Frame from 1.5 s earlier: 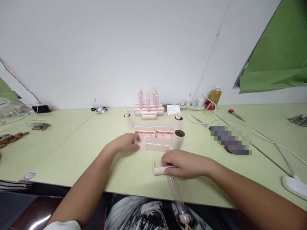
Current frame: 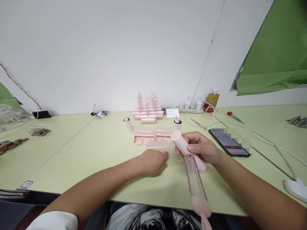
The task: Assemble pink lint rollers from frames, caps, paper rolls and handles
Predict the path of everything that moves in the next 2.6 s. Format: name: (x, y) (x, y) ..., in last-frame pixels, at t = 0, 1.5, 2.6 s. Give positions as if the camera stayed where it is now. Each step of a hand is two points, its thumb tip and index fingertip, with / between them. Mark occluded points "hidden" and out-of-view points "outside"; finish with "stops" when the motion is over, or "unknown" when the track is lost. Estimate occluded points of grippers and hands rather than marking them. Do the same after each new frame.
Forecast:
pink roller frame with clear handle: (190, 161) (186, 157) (191, 149)
left hand: (166, 165)/(164, 162) (147, 134)/(144, 130) (171, 138)/(168, 126)
right hand: (189, 149)/(184, 153) (185, 145)/(186, 149) (194, 136)/(190, 140)

